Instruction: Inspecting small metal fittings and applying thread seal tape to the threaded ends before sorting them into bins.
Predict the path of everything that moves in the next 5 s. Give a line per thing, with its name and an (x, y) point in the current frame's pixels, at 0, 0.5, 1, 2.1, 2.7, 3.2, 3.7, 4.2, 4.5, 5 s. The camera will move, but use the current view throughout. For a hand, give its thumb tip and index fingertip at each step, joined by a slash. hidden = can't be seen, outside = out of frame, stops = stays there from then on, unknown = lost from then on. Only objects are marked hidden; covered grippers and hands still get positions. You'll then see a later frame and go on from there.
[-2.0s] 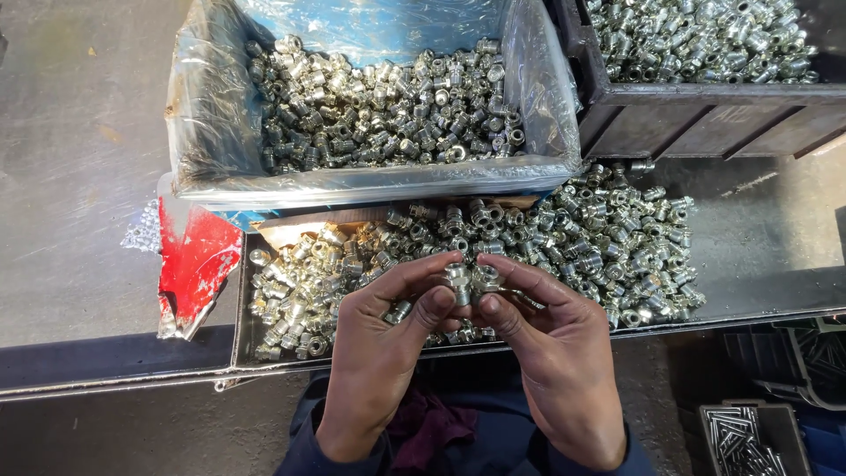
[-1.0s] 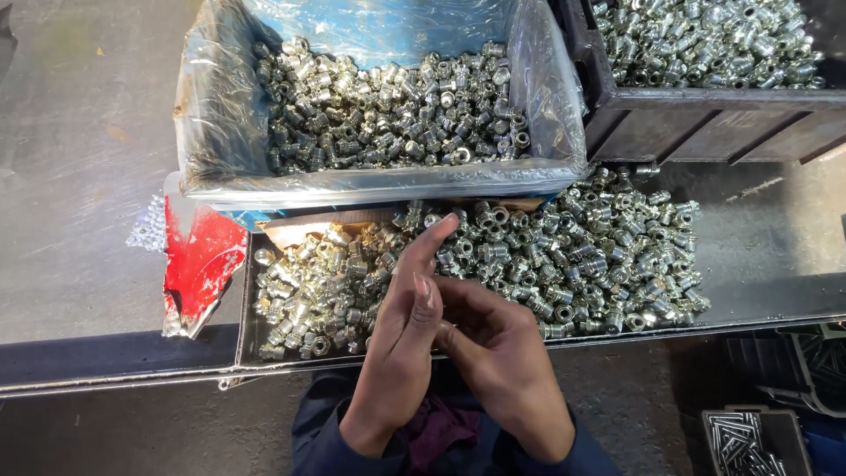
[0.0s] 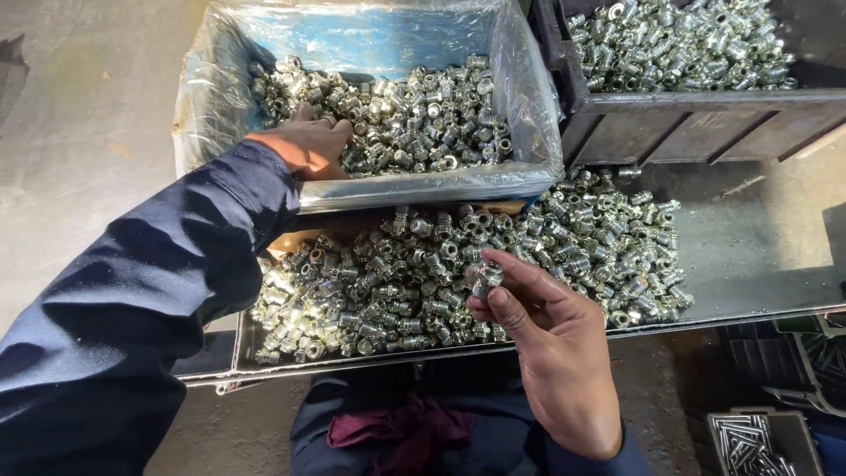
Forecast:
blue crate with plastic liner: (370, 106) (370, 106) (370, 106) (372, 99) (375, 85) (374, 42) (369, 56) stops
threaded metal fitting: (485, 278) (481, 288) (492, 271) hidden hidden hidden hidden (399, 217) (422, 217) (430, 191)
threaded metal fitting: hidden hidden hidden hidden (354, 147) (355, 97) (327, 92) (375, 211) (395, 221) (398, 218)
left hand: (352, 188)/(340, 152) (369, 161)/(351, 182) (376, 157)/(369, 182) (400, 164)/(392, 191) (374, 142)/(355, 137) (377, 85)/(365, 96) (354, 93)/(360, 87) (371, 206)/(392, 219) (387, 221)/(391, 217) (378, 206)/(402, 208)
right hand: (495, 296)/(491, 253) (486, 309)/(482, 266) (499, 293)/(492, 254) (445, 200)/(446, 166) (440, 175)/(441, 157) (435, 111)/(436, 100) (429, 155)/(433, 95) (407, 211)/(394, 222) (415, 219)/(424, 212) (419, 210)/(443, 177)

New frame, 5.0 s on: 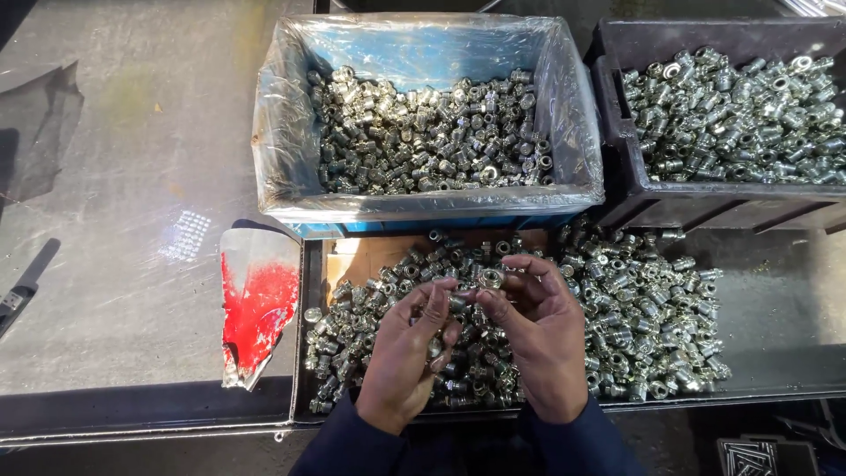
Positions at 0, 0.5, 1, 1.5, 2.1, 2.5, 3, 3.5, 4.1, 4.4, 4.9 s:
threaded metal fitting: (490, 279) (480, 302) (487, 303) (480, 298) (478, 289) (485, 293) (494, 299) (485, 306) (500, 316) (493, 304) (491, 300)
threaded metal fitting: (457, 300) (450, 312) (464, 306) (461, 299) (459, 292) (442, 307) hidden hidden hidden hidden hidden
threaded metal fitting: hidden hidden hidden hidden hidden hidden hidden (460, 296) (474, 321) (471, 306) (471, 305)
left hand: (441, 292)/(459, 285) (473, 331)/(468, 284) (462, 312)/(471, 287) (457, 307)/(464, 279) (449, 294)/(461, 281) (426, 272)/(441, 262) (469, 304)/(493, 297) (474, 310)/(473, 285) (494, 343)/(484, 292) (475, 327)/(476, 283) (466, 312)/(475, 280)
right hand: (481, 299)/(503, 264) (472, 322)/(477, 286) (478, 324)/(480, 286) (484, 315)/(482, 278) (488, 303)/(479, 275) (446, 336)/(458, 281) (479, 308)/(494, 289) (479, 323)/(497, 289) (493, 334)/(500, 299) (490, 330)/(493, 285) (498, 318)/(495, 278)

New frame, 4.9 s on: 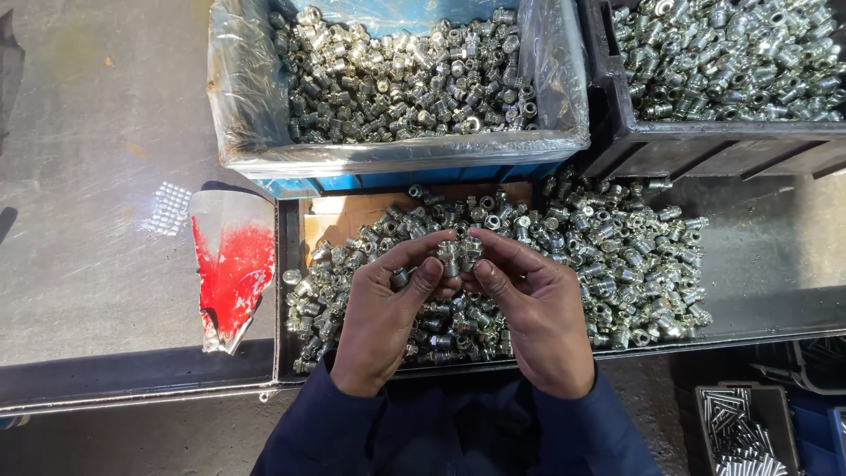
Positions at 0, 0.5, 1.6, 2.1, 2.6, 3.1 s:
threaded metal fitting: (471, 253) (467, 240) (499, 233) (500, 242) (495, 244) hidden
left hand: (444, 264)/(453, 232) (418, 245)/(432, 222) (391, 130)/(396, 67) (414, 149)/(409, 105) (415, 114)/(395, 145) (417, 138)/(406, 134)
right hand: (478, 270)/(475, 231) (478, 258)/(481, 220) (495, 256)/(499, 214) (510, 258)/(500, 218) (508, 260)/(493, 220) (510, 249)/(484, 230)

